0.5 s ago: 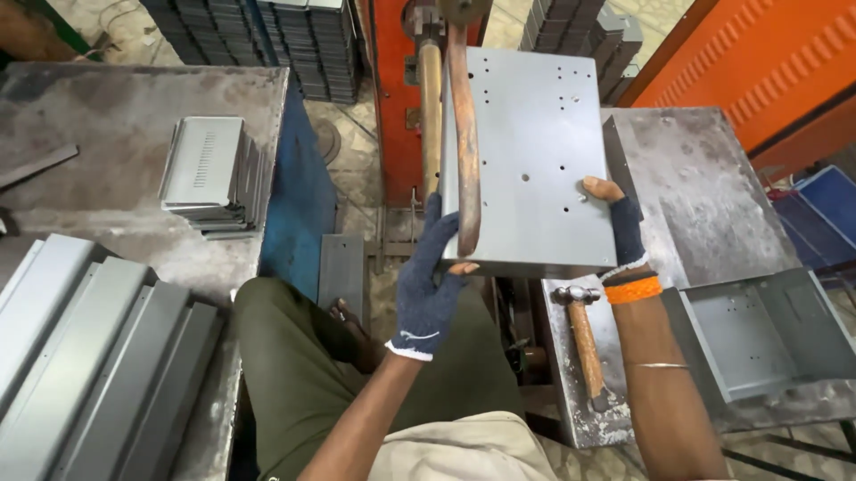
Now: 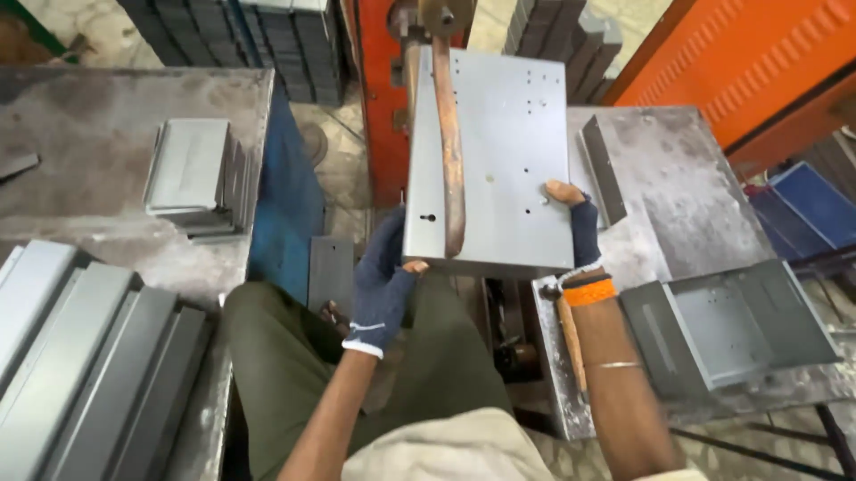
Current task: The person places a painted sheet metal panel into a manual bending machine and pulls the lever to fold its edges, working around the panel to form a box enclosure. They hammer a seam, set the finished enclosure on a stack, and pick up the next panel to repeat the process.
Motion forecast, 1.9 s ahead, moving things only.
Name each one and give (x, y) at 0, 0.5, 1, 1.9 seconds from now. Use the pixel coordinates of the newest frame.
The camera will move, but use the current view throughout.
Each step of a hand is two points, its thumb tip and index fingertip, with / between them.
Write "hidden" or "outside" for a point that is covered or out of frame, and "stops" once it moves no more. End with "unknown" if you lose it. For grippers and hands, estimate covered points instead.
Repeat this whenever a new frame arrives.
gray sheet metal enclosure with holes: (488, 160) (447, 163) (423, 160) (466, 260)
left hand: (432, 261)/(405, 213) (377, 255)/(353, 216) (342, 248)/(328, 219) (434, 228)/(396, 212)
right hand: (562, 189)/(549, 183) (517, 203)/(499, 189) (489, 192)/(489, 170) (515, 245)/(548, 216)

